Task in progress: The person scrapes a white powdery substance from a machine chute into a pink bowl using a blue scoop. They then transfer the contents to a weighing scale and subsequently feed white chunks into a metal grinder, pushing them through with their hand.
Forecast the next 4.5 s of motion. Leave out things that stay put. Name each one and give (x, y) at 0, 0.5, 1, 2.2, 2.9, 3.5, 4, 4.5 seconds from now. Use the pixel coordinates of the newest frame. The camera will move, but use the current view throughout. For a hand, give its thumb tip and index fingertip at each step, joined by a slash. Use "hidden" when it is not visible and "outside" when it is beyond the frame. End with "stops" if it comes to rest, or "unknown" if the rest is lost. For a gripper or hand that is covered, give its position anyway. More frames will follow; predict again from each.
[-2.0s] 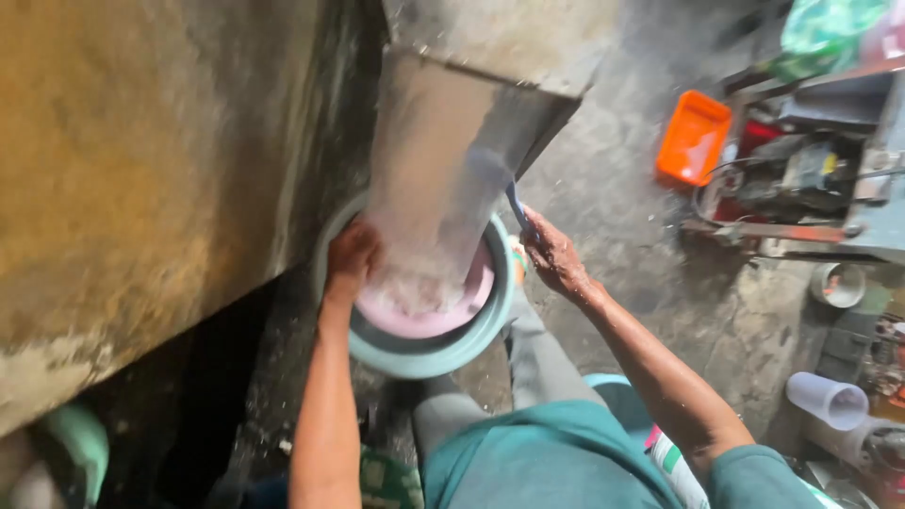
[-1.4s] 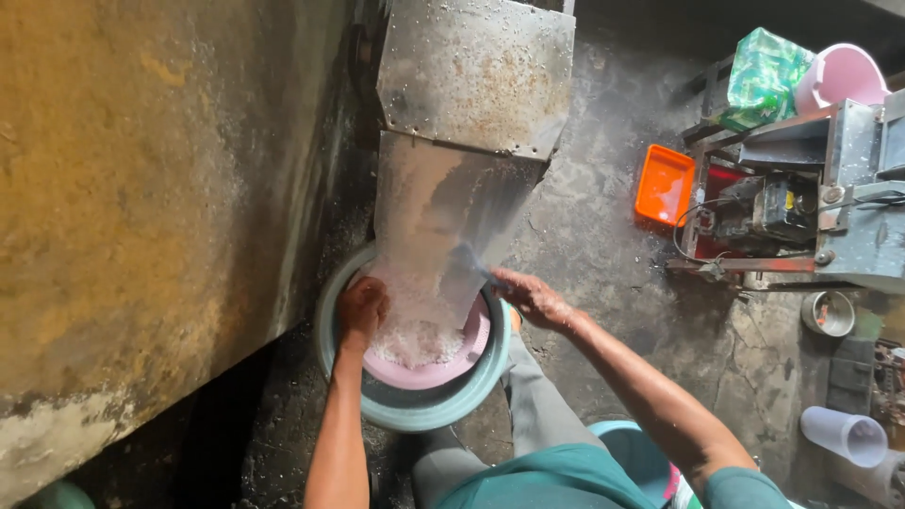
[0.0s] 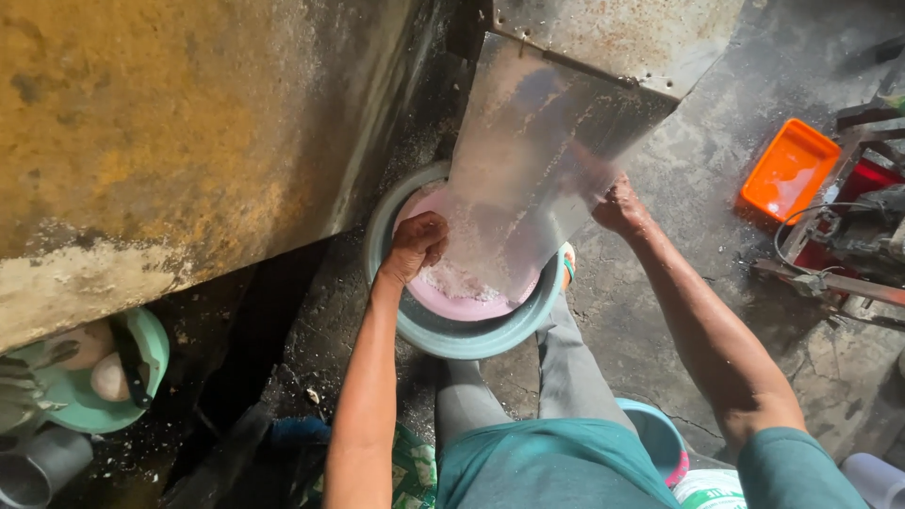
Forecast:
blue plastic scoop: (552, 110) (502, 270) (513, 265) hidden (504, 199) (505, 211) hidden hidden
translucent plastic chute flap: (534, 153) (534, 145) (536, 139) (411, 165) (417, 167) (422, 159) (436, 172) (447, 191)
left hand: (447, 229)/(445, 229) (447, 219)/(449, 222) (451, 217)/(451, 217) (284, 173)/(287, 152) (293, 172)/(293, 149) (294, 167)/(294, 146) (304, 183)/(306, 174) (333, 197)/(333, 180)
right hand: (578, 179)/(556, 162) (545, 292)/(526, 271) (544, 284)/(531, 266) (525, 172)/(519, 171) (514, 239)/(512, 237) (505, 250)/(510, 221) (521, 153)/(519, 131) (523, 209)/(529, 189)

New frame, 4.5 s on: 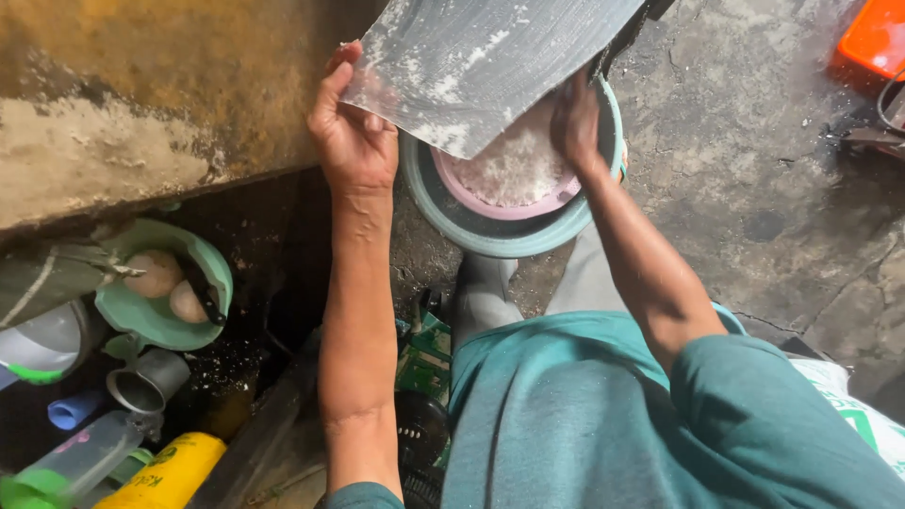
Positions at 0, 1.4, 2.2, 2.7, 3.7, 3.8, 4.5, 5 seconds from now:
blue plastic scoop: hidden (528, 181) (506, 230) (571, 302) (610, 308) (632, 312) (628, 291) (648, 207)
green bowl of grated coconut: hidden hidden outside outside (518, 440) (495, 423) (463, 443) (469, 440)
translucent plastic chute flap: (481, 54) (546, 30) outside stops
left hand: (350, 69)/(347, 48) (420, 160)/(408, 163) outside outside (603, 452)/(585, 456) (562, 445)/(554, 436) (518, 458)/(524, 471) (531, 226)/(497, 243)
right hand: (570, 81)/(576, 56) (547, 210)/(544, 186) (545, 237)/(546, 226) (612, 308)/(611, 300) (649, 327)/(649, 324) (667, 333)/(669, 333) (654, 323)/(654, 316) (668, 238)/(674, 228)

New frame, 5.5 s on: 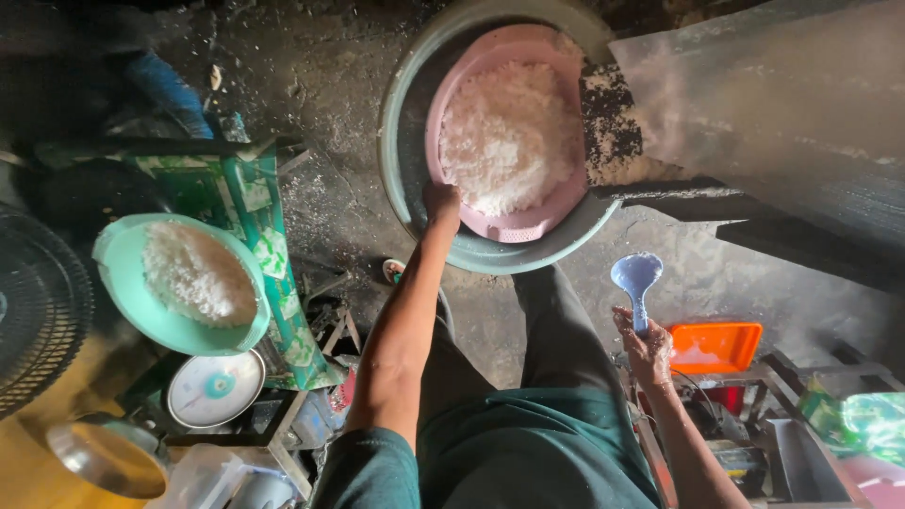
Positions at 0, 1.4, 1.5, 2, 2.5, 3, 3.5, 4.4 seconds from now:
blue plastic scoop: (636, 288) (456, 259) (434, 267) (441, 301) (398, 307) (394, 276) (470, 242) (430, 307)
pink bowl of grated coconut: (509, 134) outside outside (92, 481) (110, 468) (86, 505) (86, 505) (97, 476)
left hand: (451, 193)/(451, 191) outside outside (191, 491)/(180, 499) (196, 484)/(187, 492) outside (259, 490)/(287, 453) (168, 500)/(168, 485)
right hand: (613, 319)/(617, 316) (458, 320)/(462, 319) (437, 329)/(442, 328) (442, 359)/(444, 362) (401, 363)/(402, 371) (403, 338)/(406, 330) (473, 306)/(478, 301) (423, 367)/(433, 364)

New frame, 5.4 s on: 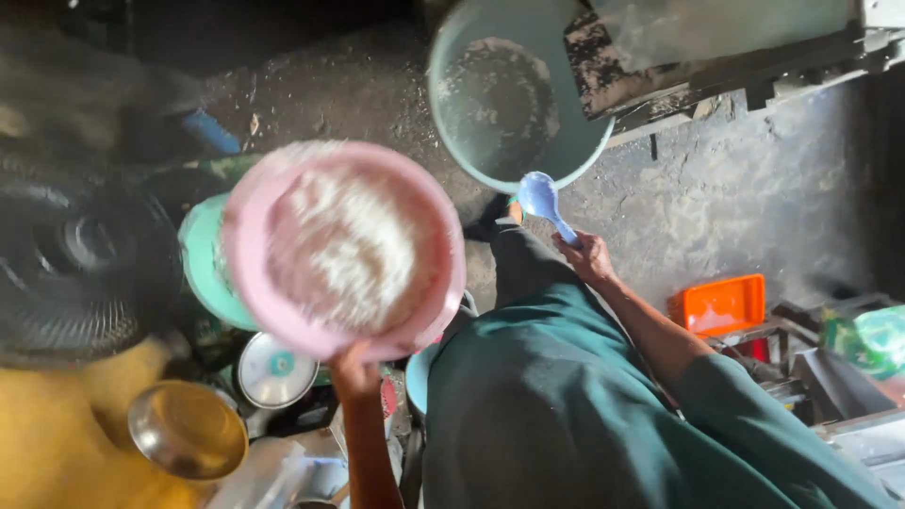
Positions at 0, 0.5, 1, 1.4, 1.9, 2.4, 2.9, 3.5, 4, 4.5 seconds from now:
blue plastic scoop: (546, 206) (696, 222) (707, 244) (655, 212) (595, 101) (606, 110) stops
pink bowl of grated coconut: (342, 250) (494, 116) (502, 116) (521, 110) (582, 77) stops
left hand: (376, 350)/(372, 337) (474, 188)/(449, 176) (486, 163)/(478, 172) (505, 152)/(472, 159) (551, 116)/(514, 100) outside outside outside outside outside
right hand: (555, 242)/(559, 244) (679, 256)/(681, 259) (673, 271)/(674, 274) (638, 245)/(645, 245) (619, 158)/(618, 132) outside outside outside outside outside

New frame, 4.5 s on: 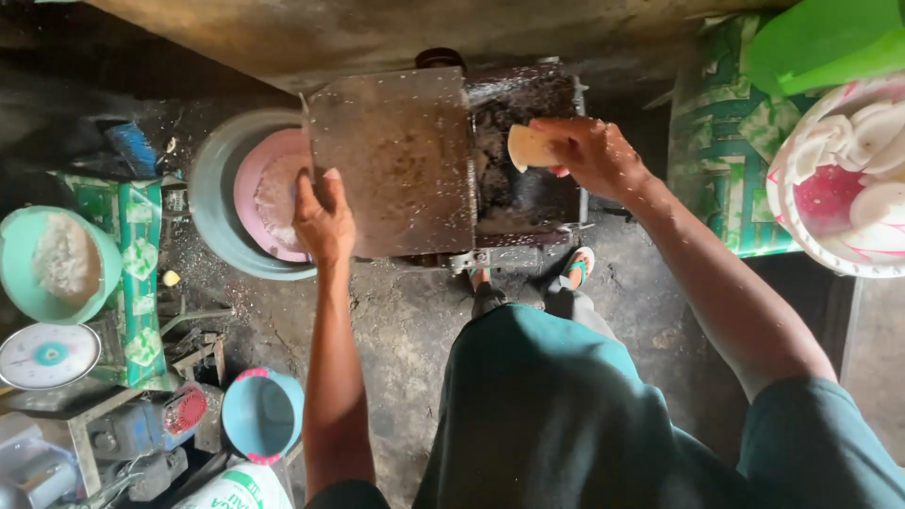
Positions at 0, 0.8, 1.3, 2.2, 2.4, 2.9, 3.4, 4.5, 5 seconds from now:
white coconut chunk: (533, 147) (492, 140) (486, 144) (489, 170) (490, 166) (486, 165) (483, 161) (484, 168) (484, 168)
handful of white coconut chunks: (823, 146) (823, 146) (823, 146) (823, 146) (823, 146) (823, 146) (823, 146) (825, 152) (855, 150)
left hand: (335, 175)/(312, 170) (336, 176)/(317, 174) (336, 178)/(318, 177) (336, 178)/(321, 178) (335, 179)/(319, 179) (329, 176)/(319, 177) (331, 180)/(306, 171) (336, 174)/(312, 167) (349, 170)/(334, 168)
right hand: (556, 148)/(534, 125) (499, 139)/(495, 131) (500, 138)/(479, 126) (499, 170)/(501, 156) (496, 168)/(501, 152) (513, 167)/(510, 172) (502, 162)/(494, 165) (798, 184)/(813, 149) (869, 175)/(894, 137)

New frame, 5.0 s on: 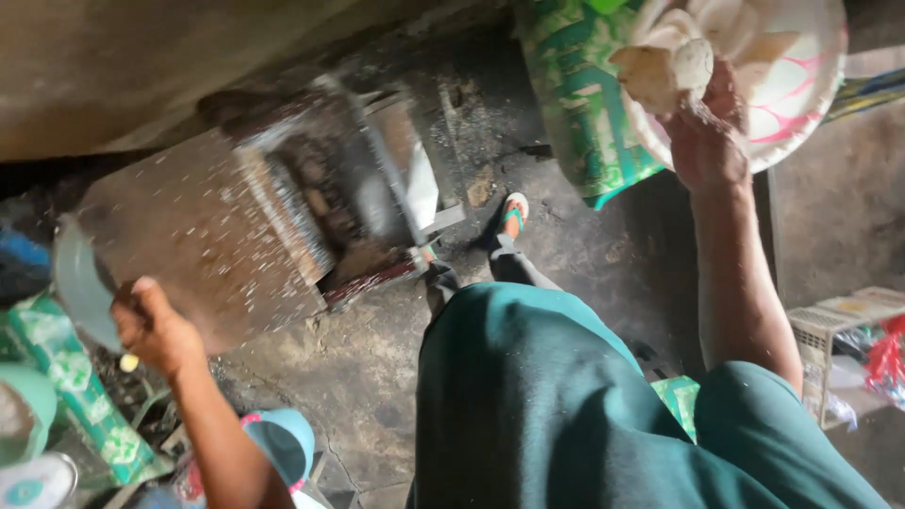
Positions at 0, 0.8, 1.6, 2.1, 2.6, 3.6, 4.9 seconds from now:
handful of white coconut chunks: (665, 73) (268, 451) (271, 224) (288, 199) (282, 193) (296, 208) (293, 205)
left hand: (141, 284)/(133, 281) (275, 442)/(268, 428) (143, 367)/(139, 366) (146, 297)/(81, 302) (144, 293)/(69, 305) (148, 293)/(66, 308) (145, 295)/(59, 311)
right hand: (678, 104)/(699, 47) (354, 410)/(303, 402) (309, 206)/(277, 166) (314, 186)/(302, 153) (303, 174)/(288, 146) (316, 203)/(305, 171) (323, 198)/(317, 180)

